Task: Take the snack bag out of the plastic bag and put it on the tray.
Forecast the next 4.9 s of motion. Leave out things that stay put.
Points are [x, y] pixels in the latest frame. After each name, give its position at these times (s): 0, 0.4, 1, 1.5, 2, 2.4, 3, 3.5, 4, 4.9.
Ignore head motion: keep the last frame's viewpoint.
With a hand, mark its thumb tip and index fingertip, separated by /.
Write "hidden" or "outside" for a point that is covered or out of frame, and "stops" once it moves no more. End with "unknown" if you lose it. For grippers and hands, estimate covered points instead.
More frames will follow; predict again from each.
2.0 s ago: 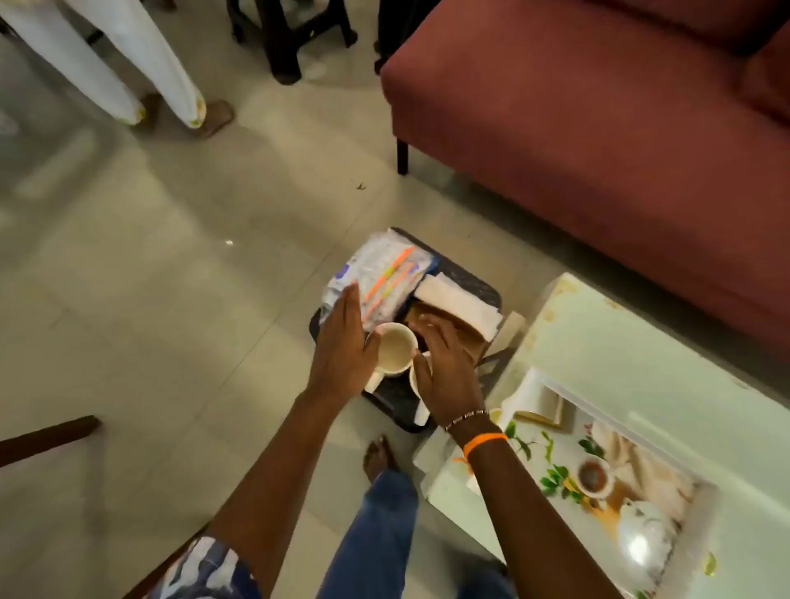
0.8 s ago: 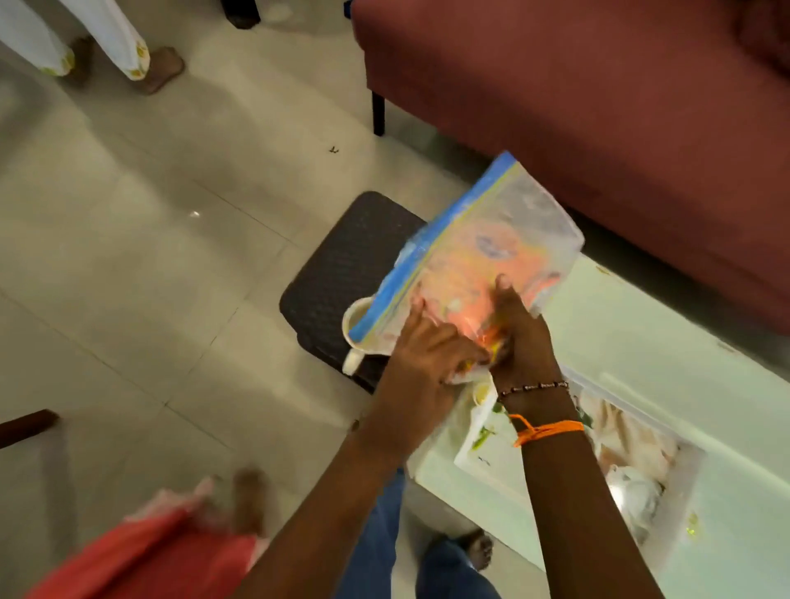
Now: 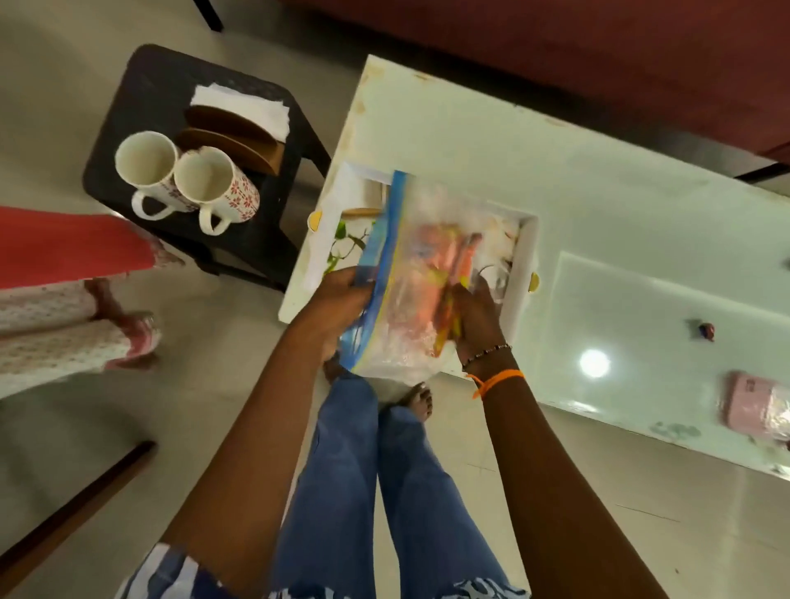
clear zip bag with blue seal: [413, 278] [431, 267] [382, 290] [373, 310] [412, 303] [416, 308] [394, 310] [385, 315] [424, 299] [411, 300]
orange Kurkure snack packet: hidden hidden hidden [394, 287] [593, 301] [519, 296] [511, 308] stops
orange Kurkure snack packet: hidden hidden hidden hidden hidden hidden hidden hidden [581, 280] [530, 254]
left hand: [377, 287]/[386, 286] [422, 263]/[424, 264] [338, 259]/[336, 234] [367, 287]/[359, 248] [435, 290]/[424, 247] [429, 295]/[416, 253] [350, 295]/[336, 247] [372, 310]/[360, 256] [437, 294]/[426, 246] [373, 286]/[364, 245]
right hand: [448, 284]/[446, 271] [459, 274]/[460, 254] [344, 283]/[343, 271] [403, 278]/[399, 281] [596, 324]/[618, 291] [515, 328]/[528, 304] [380, 301]/[363, 292] [382, 303]/[373, 300] [576, 304]/[579, 285] [409, 302]/[393, 296]

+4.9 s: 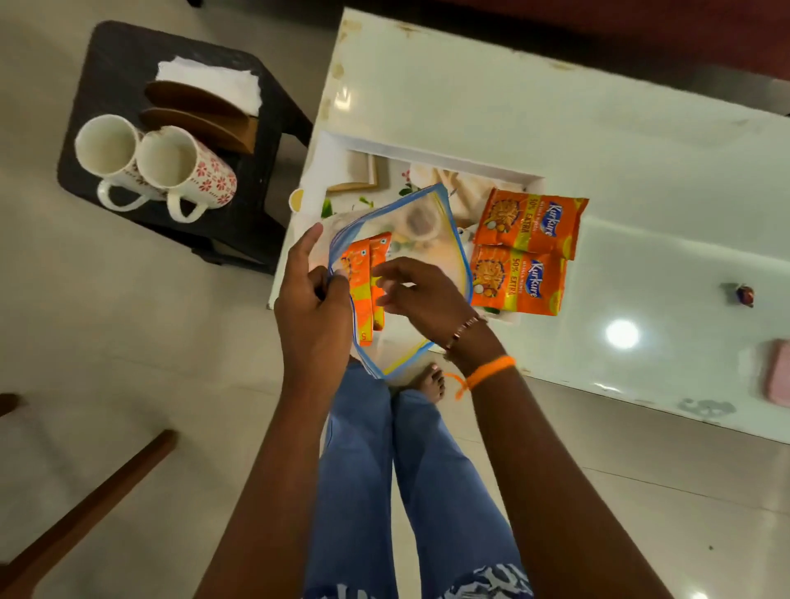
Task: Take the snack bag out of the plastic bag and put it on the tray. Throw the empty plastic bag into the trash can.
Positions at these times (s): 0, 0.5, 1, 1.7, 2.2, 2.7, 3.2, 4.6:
clear zip bag with blue seal: [383, 282] [326, 325] [348, 275] [364, 266] [342, 296] [340, 309] [316, 308] [622, 352]
orange Kurkure snack packet: hidden hidden [473, 221] [441, 175] stops
orange Kurkure snack packet: hidden hidden hidden [344, 279] [344, 309] [347, 323] [473, 272] hidden
left hand: [341, 268]/[327, 221] [280, 300]/[271, 245] [343, 264]/[341, 225] [322, 262]/[321, 222] [301, 301]/[290, 253] [298, 331]/[298, 285] [231, 319]/[241, 280] [506, 267]/[527, 281]
right hand: [390, 283]/[372, 277] [305, 287]/[307, 279] [489, 244]/[459, 212] [503, 185]/[497, 146] [326, 301]/[324, 287] [333, 317]/[343, 284] [481, 267]/[487, 246] [681, 386]/[654, 345]

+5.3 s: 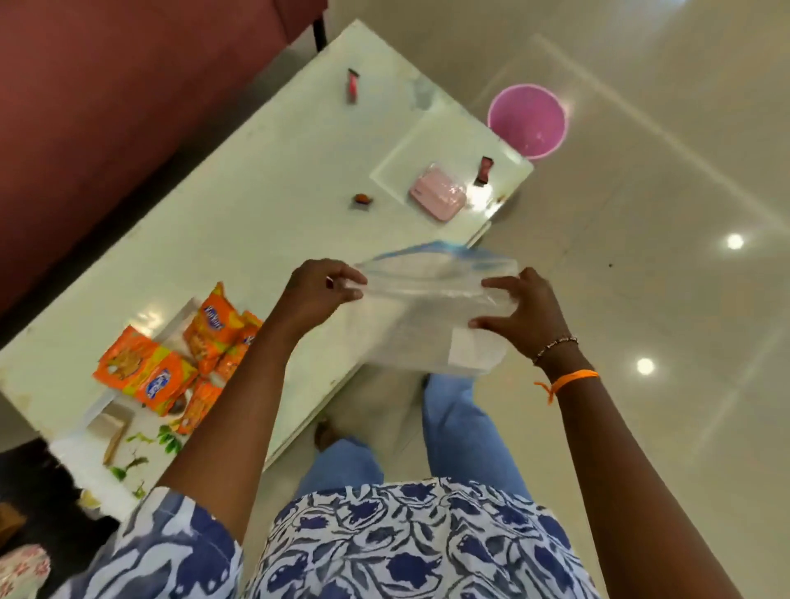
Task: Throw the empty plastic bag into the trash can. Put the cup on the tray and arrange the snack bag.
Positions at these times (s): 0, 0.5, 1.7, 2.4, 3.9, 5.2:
clear zip bag with blue seal: [426, 309] [559, 143] [547, 92] [539, 62] hidden hidden
white mug with red flowers, chipped rim: [22, 571] [22, 571] [22, 571] [22, 571] [22, 571] [37, 555]
left hand: [360, 295]/[364, 279] [548, 161]/[531, 156] [535, 94]/[537, 93] [517, 94]/[520, 82] [56, 592]/[38, 585] outside
right hand: [470, 324]/[486, 285] [554, 211]/[567, 213] [571, 97]/[562, 98] [535, 83]/[530, 76] [48, 555]/[22, 587] outside

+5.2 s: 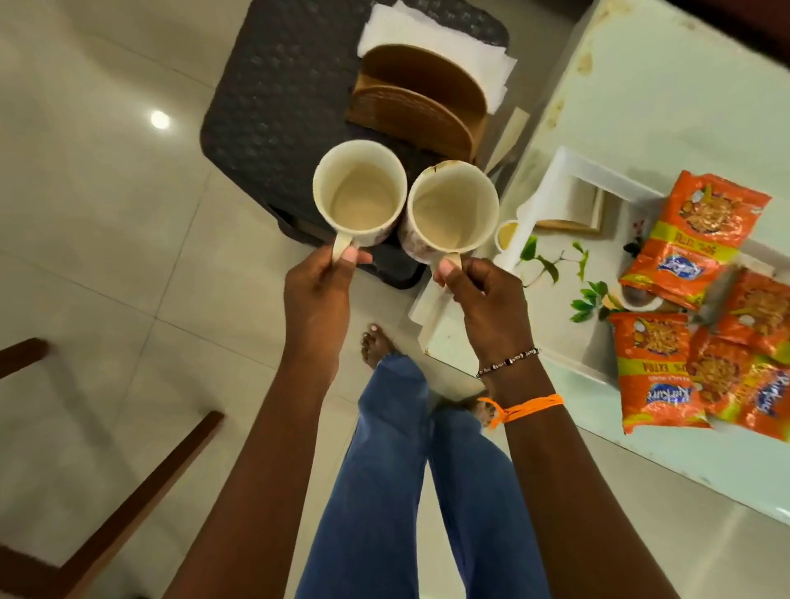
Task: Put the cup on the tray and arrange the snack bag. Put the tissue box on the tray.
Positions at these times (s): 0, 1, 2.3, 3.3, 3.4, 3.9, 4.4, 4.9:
orange Kurkure snack packet: [744, 385] [744, 385] [744, 404] [742, 410] stops
orange Kurkure snack packet: [762, 315] [762, 315] [762, 315] [762, 315] [781, 314] [780, 327] stops
orange Kurkure snack packet: [695, 238] [695, 238] [695, 238] [695, 238] [695, 238] [722, 247] stops
orange Kurkure snack packet: [658, 371] [658, 371] [659, 387] [654, 402] stops
white mug with red flowers: [359, 191] [573, 328] [553, 314] stops
white mug with red flowers, chipped rim: [449, 211] [644, 358] [634, 346] stops
left hand: [354, 244]/[373, 251] [537, 356]/[529, 347] [650, 424]/[695, 394] [726, 345]/[737, 292] [708, 319]/[711, 263] [697, 304]/[716, 260] [674, 258]/[688, 213] [390, 98]/[390, 58]
right hand: [441, 260]/[435, 276] [605, 393]/[590, 391] [782, 446]/[777, 439] outside outside [721, 327]/[724, 286] [687, 287]/[671, 259] [450, 118]/[462, 63]

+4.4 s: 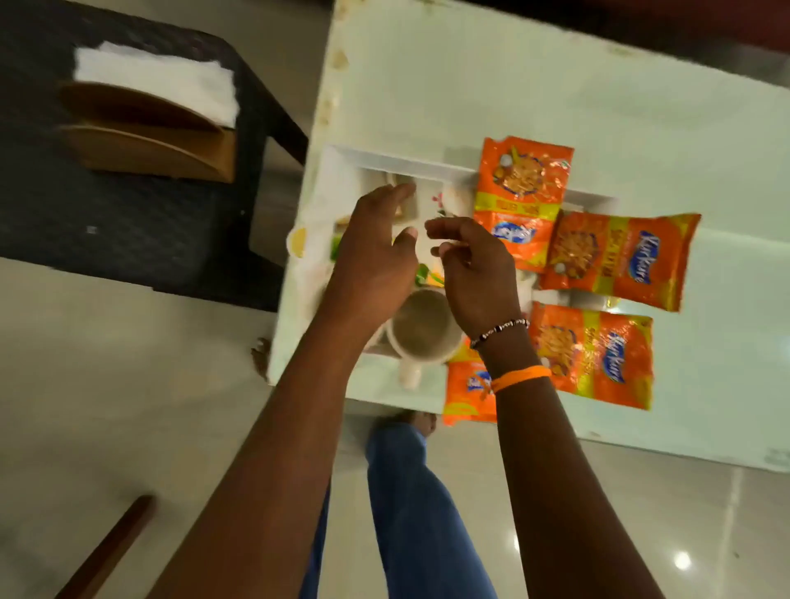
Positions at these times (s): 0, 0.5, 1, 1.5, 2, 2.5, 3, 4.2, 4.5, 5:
wooden tissue holder: [148, 132] [200, 154] [209, 161] [377, 226] [382, 248] [242, 203] [242, 203] [399, 256] [390, 253] [391, 257]
folded white tissues: [158, 82] [158, 82] [158, 82] [158, 82] [158, 82] [158, 82] [175, 98] [407, 251] [393, 248] [392, 250]
left hand: [408, 225]/[413, 176] [39, 139]/[32, 98] [50, 141]/[56, 115] [309, 242]/[321, 208] [335, 253]/[345, 245] [207, 195]/[224, 182] [112, 156]/[121, 139] [330, 251]/[340, 225] [325, 254]/[327, 228] [289, 330]/[282, 309]
right hand: [450, 249]/[430, 225] [129, 143]/[124, 86] [163, 161]/[174, 104] [412, 255]/[426, 206] [413, 277]/[419, 233] [264, 161]/[262, 149] [205, 100]/[207, 109] [462, 274]/[464, 239] [442, 269]/[441, 235] [582, 395]/[582, 378]

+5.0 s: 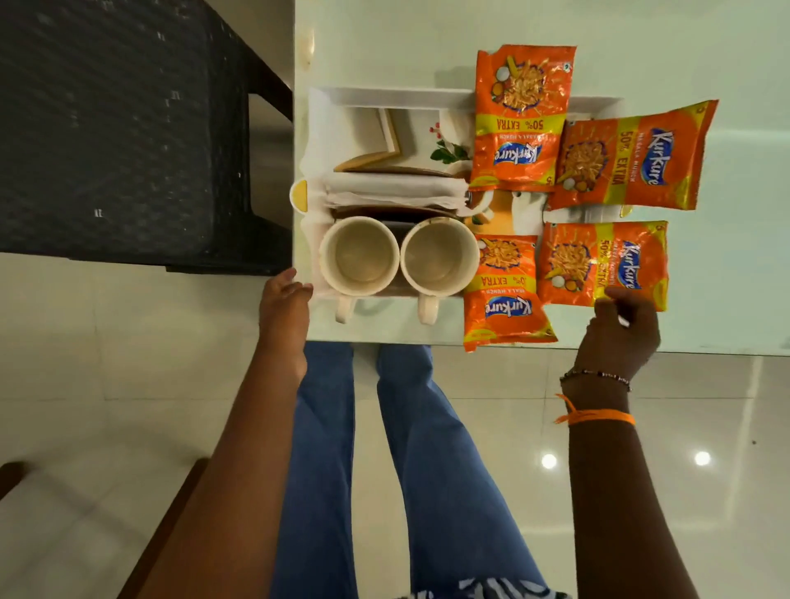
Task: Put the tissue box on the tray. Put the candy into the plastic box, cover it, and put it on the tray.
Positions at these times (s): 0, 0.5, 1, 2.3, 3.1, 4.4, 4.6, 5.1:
orange Kurkure snack packet: [604, 263] [602, 260] [600, 253] outside stops
orange Kurkure snack packet: [632, 161] [629, 158] [629, 156] outside outside stops
orange Kurkure snack packet: [522, 119] [519, 120] [517, 118] [750, 37] stops
orange Kurkure snack packet: [506, 291] [506, 294] [508, 294] [721, 212] [713, 210] stops
white mug with red flowers: [359, 256] [351, 254] [353, 256] [580, 159] [583, 171] stops
white mug with red flowers, chipped rim: [439, 256] [437, 256] [437, 258] [675, 162] [669, 163] stops
wooden tissue holder: [395, 198] [395, 198] [394, 198] [596, 107] [572, 105] stops
folded white tissues: [395, 190] [393, 189] [394, 190] [598, 101] [581, 98] stops
white printed serving tray: [467, 195] [465, 198] [460, 200] [667, 119] [650, 111] stops
left hand: [307, 284]/[296, 265] [335, 290]/[330, 272] [333, 292]/[326, 273] [539, 207]/[527, 193] [756, 315]/[782, 318] outside outside outside
right hand: [600, 306]/[599, 289] [555, 299]/[577, 288] [548, 299]/[583, 289] [755, 226]/outside outside outside outside outside

